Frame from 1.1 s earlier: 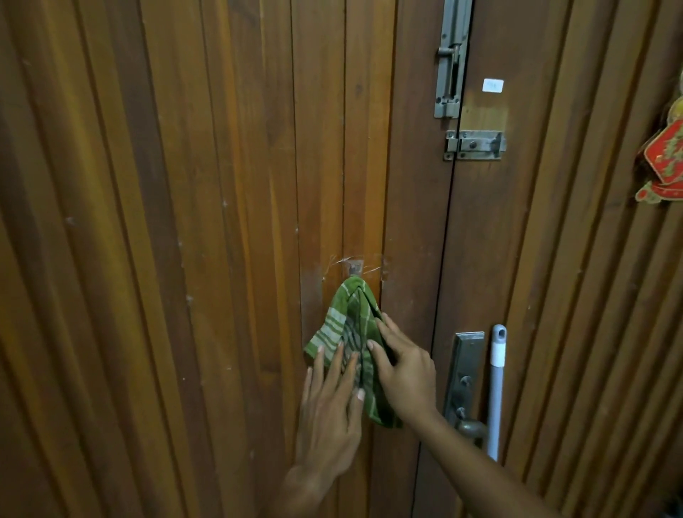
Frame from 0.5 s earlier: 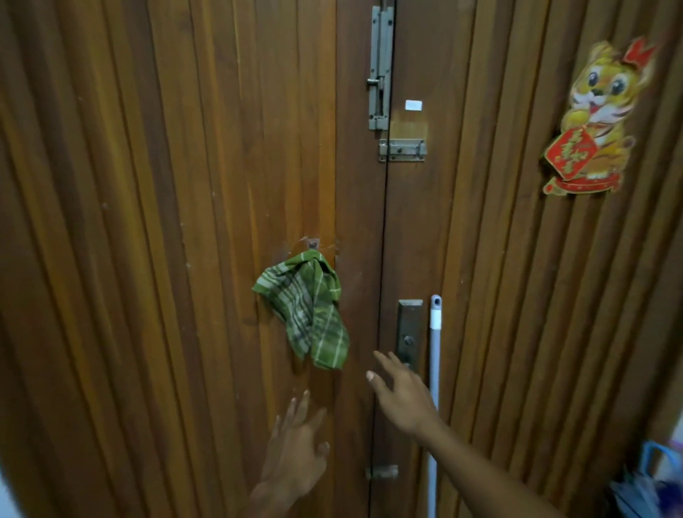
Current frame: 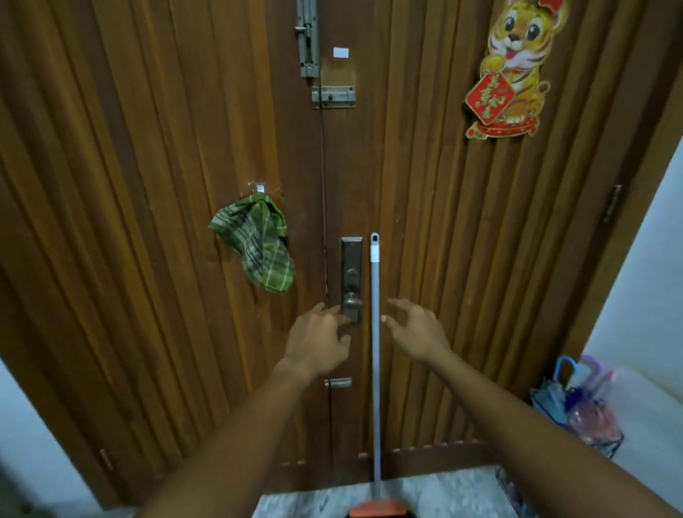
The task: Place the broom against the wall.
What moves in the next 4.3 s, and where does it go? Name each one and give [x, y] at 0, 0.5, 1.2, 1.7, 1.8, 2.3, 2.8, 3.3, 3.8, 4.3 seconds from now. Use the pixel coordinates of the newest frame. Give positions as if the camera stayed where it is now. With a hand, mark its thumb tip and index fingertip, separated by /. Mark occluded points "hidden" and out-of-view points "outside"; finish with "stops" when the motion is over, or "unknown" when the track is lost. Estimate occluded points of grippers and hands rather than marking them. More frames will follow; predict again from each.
broom with grey handle and orange head: [377, 385] [377, 385] [383, 370] [506, 426] [557, 455] outside hidden hidden outside outside
left hand: [349, 335]/[349, 316] [371, 298]/[369, 291] [382, 312]/[381, 306] [538, 368]/[543, 370] [614, 398]/[618, 404] outside unknown
right hand: [382, 315]/[388, 298] [384, 283]/[387, 283] [380, 280]/[383, 283] [572, 336]/[573, 341] [664, 366]/[660, 368] unknown

